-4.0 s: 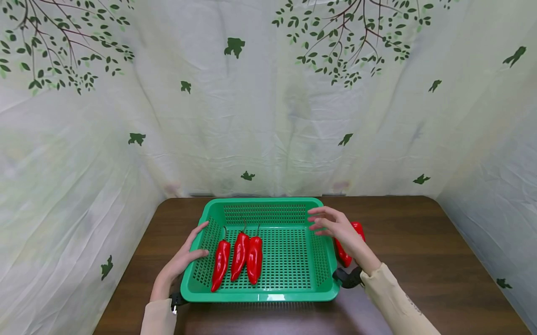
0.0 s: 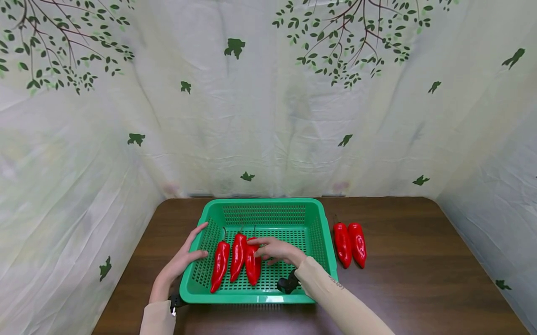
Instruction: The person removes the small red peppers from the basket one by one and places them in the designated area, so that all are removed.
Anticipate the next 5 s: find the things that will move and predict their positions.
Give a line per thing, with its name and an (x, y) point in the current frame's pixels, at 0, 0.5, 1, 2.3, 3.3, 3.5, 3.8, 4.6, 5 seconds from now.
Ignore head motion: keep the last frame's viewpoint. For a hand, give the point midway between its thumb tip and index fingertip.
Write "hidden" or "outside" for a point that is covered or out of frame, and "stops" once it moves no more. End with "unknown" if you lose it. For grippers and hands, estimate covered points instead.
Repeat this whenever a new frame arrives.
red pepper: (253, 262) (254, 263) (254, 265) (257, 248) (266, 241) (269, 240) (275, 237) (294, 234) (303, 234)
right hand: (243, 249) (244, 249) (245, 249) (247, 233) (257, 225) (260, 224) (266, 221) (284, 218) (294, 218)

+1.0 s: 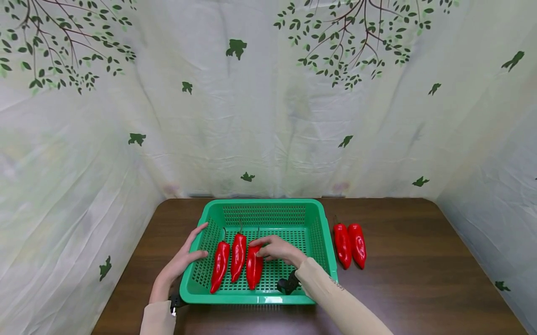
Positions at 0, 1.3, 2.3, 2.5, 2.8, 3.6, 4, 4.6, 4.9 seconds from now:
red pepper: (254, 265) (257, 248) (266, 241) (269, 240) (275, 238) (294, 234) (303, 234) (317, 234) (324, 234)
right hand: (245, 250) (247, 233) (257, 225) (260, 224) (266, 221) (285, 218) (294, 218) (309, 217) (315, 218)

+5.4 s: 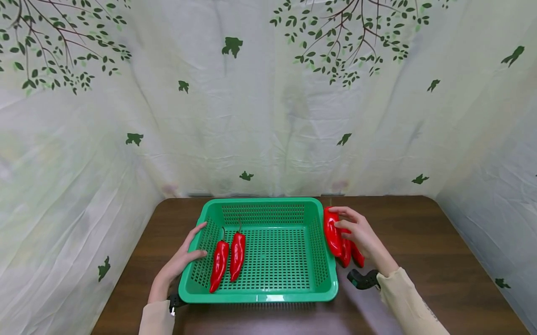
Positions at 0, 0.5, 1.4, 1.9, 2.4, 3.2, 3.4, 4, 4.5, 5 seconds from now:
red pepper: (333, 232) (343, 233) (357, 237) (363, 237) (369, 239) (375, 244) (375, 244) (373, 244) stops
right hand: (324, 216) (334, 217) (348, 221) (355, 221) (361, 222) (368, 227) (367, 228) (362, 230) (363, 229) (368, 225)

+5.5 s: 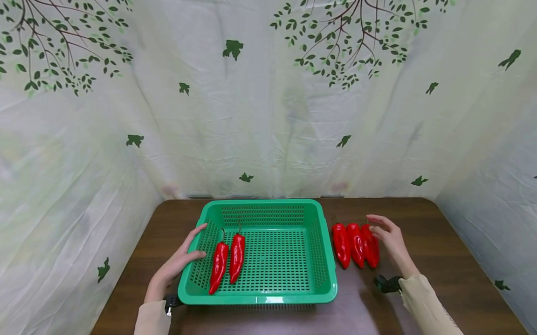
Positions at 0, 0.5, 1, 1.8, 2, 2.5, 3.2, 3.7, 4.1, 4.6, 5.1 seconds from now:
right hand: (362, 219) (341, 216) (317, 215) (302, 213) (295, 213) (279, 215) (262, 221) (254, 224) (246, 229) (240, 232) (232, 237)

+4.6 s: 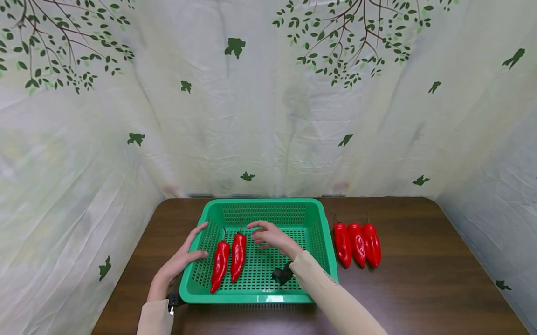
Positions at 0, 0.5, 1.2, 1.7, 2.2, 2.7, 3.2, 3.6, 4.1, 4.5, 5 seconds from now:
red pepper: (238, 256) (238, 256) (238, 257) (238, 257) (241, 254) (247, 249) (255, 244) (258, 241) (263, 237) (268, 239) (274, 237)
right hand: (241, 231) (233, 236) (227, 242) (229, 242) (231, 239) (237, 233) (244, 228) (247, 225) (253, 222) (258, 223) (264, 221)

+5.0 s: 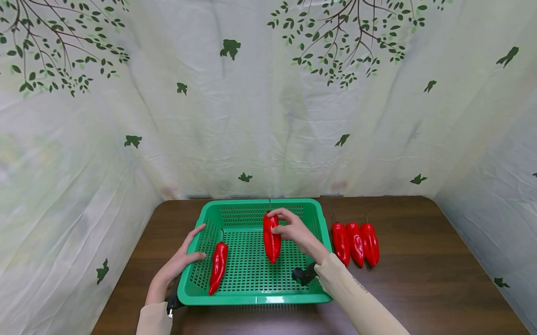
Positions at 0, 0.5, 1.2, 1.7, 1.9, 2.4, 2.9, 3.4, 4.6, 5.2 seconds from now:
red pepper: (272, 238) (280, 236) (292, 235) (299, 233) (302, 231) (311, 230) (320, 230) (332, 230) (354, 230) (364, 232)
right hand: (262, 222) (271, 220) (283, 218) (291, 215) (294, 214) (303, 214) (313, 213) (325, 214) (348, 213) (357, 215)

